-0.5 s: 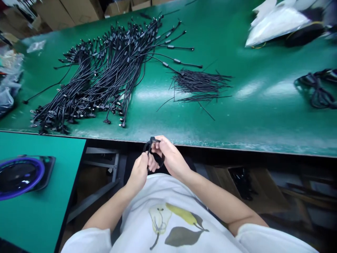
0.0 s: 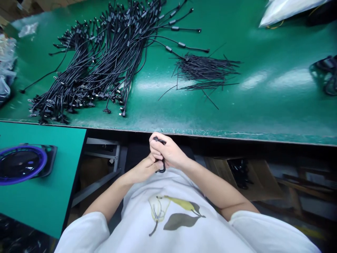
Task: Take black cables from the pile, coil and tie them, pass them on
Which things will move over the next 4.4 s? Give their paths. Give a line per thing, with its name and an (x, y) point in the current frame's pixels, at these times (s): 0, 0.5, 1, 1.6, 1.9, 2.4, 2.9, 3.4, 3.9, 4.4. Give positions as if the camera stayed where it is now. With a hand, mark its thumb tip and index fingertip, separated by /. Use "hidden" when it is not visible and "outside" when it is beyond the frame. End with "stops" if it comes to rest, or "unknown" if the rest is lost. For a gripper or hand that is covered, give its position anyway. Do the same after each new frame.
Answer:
black cable: (160, 155) (167, 155) (170, 146) (160, 133) (159, 124) (164, 124) (163, 124) (160, 144) (155, 119) (168, 138)
left hand: (166, 163)/(166, 166) (165, 159)/(170, 165) (165, 150)/(165, 160) (160, 136)/(159, 146) (162, 127)/(162, 137) (163, 126)/(167, 124) (158, 133)/(162, 131) (163, 144)/(158, 150) (148, 120)/(161, 117) (166, 126)/(180, 143)
right hand: (149, 144)/(153, 146) (155, 136)/(160, 136) (166, 137)/(164, 134) (198, 100)/(192, 105) (226, 75)/(223, 78) (169, 127)/(166, 129) (161, 144)/(152, 141) (163, 148)/(166, 147) (157, 128)/(158, 131) (178, 135)/(178, 139)

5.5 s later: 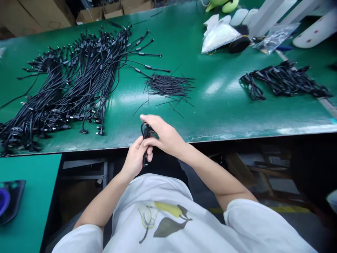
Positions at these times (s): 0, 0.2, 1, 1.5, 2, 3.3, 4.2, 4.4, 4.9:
black cable: (146, 142) (149, 143) (130, 131) (131, 134) (132, 134) hidden hidden hidden hidden
black cable: hidden hidden hidden hidden hidden hidden (50, 87) outside (152, 101)
left hand: (147, 139)/(150, 141) (149, 141)/(155, 146) (130, 128)/(136, 132) (123, 125)/(130, 125) (124, 125)/(134, 129) (94, 123)/(97, 116) (7, 95)/(29, 99) outside/(6, 105) (78, 136)/(77, 139)
right hand: (144, 140)/(144, 120) (144, 132)/(144, 126) (139, 147)/(140, 141) (137, 144)/(141, 144) (138, 149)/(145, 145) (243, 80)/(254, 66) (67, 80)/(60, 74) (66, 47)/(60, 37) (263, 11)/(219, 45)

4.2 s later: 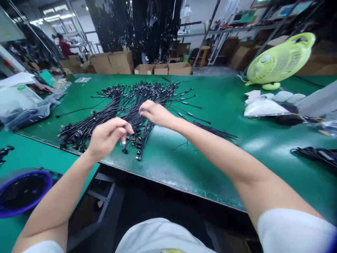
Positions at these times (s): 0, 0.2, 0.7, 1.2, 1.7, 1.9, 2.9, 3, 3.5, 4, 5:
black cable: (135, 118) (121, 101) (211, 153) (197, 169) (172, 145) (180, 190) (161, 170) (162, 171) (164, 168) (178, 194) (178, 218)
left hand: (124, 123)/(128, 125) (112, 118)/(114, 125) (128, 156)/(124, 157) (157, 163)/(160, 167) (129, 165)/(130, 170) (175, 213)/(181, 213) (133, 173)/(143, 166) (131, 173)/(141, 163) (153, 188)/(159, 186) (172, 194)/(173, 212) (178, 217)/(171, 228)
right hand: (141, 113)/(138, 108) (156, 98)/(153, 92) outside/(287, 128) (204, 247)/outside (226, 219)/(218, 211) (198, 212)/(200, 209) (224, 210)/(220, 209) (224, 206)/(221, 205) (208, 224)/(213, 233) (185, 186)/(182, 194) (178, 223)/(180, 218)

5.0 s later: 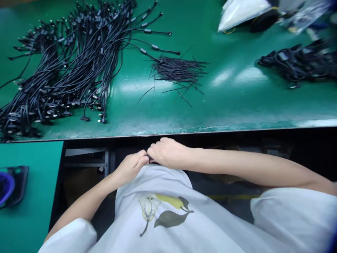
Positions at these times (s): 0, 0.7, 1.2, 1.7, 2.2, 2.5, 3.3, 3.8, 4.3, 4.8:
black cable: (150, 157) (143, 134) (147, 126) (143, 130) (145, 138) (145, 146) (142, 123) (140, 124) (138, 123) (297, 53)
black twist tie: hidden (174, 89) (152, 124) (136, 133) hidden hidden (143, 125) (141, 128) (146, 132) hidden
left hand: (148, 157)/(145, 166) (142, 139)/(143, 148) (146, 129)/(150, 124) (141, 132)/(148, 127) (145, 147)/(141, 151) (146, 151)/(145, 152) (133, 141)/(150, 144) (144, 138)/(144, 136) (147, 128)/(149, 127) (141, 139)/(142, 131)
right hand: (149, 161)/(152, 157) (182, 91)/(180, 91) (157, 117)/(152, 120) (146, 135)/(146, 140) (141, 152)/(142, 151) (147, 155)/(147, 163) (144, 123)/(149, 132) (146, 127)/(149, 134) (152, 130)/(154, 135) (280, 60)/(282, 65)

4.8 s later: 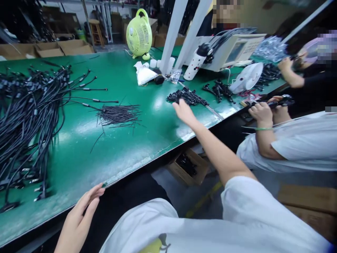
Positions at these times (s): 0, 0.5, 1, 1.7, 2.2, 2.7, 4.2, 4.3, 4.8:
black cable: hidden hidden (28, 112) outside hidden (60, 113) (66, 196) (70, 195) (78, 199)
left hand: (97, 197)/(99, 184) (67, 188)/(66, 175) (29, 190)/(35, 180) outside unknown
right hand: (170, 103)/(173, 104) (134, 125)/(132, 124) (30, 108)/(30, 110) unknown

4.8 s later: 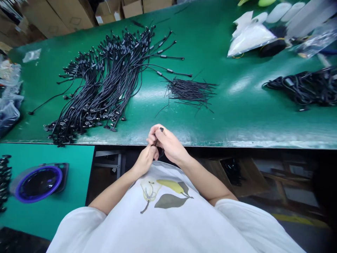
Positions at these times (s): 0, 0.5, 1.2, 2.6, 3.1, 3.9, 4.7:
black cable: (158, 144) (160, 152) (163, 140) (161, 132) (148, 128) (159, 149) (155, 125)
left hand: (155, 145)/(156, 157) (159, 148)/(167, 158) (168, 143)/(164, 148) (164, 136)/(164, 143) (147, 124)/(151, 130) (160, 149)/(158, 155) (155, 127)/(158, 132)
right hand: (155, 128)/(152, 133) (156, 115)/(153, 128) (164, 113)/(160, 122) (170, 120)/(168, 114) (159, 139)/(154, 135) (159, 152)/(163, 150) (213, 83)/(211, 86)

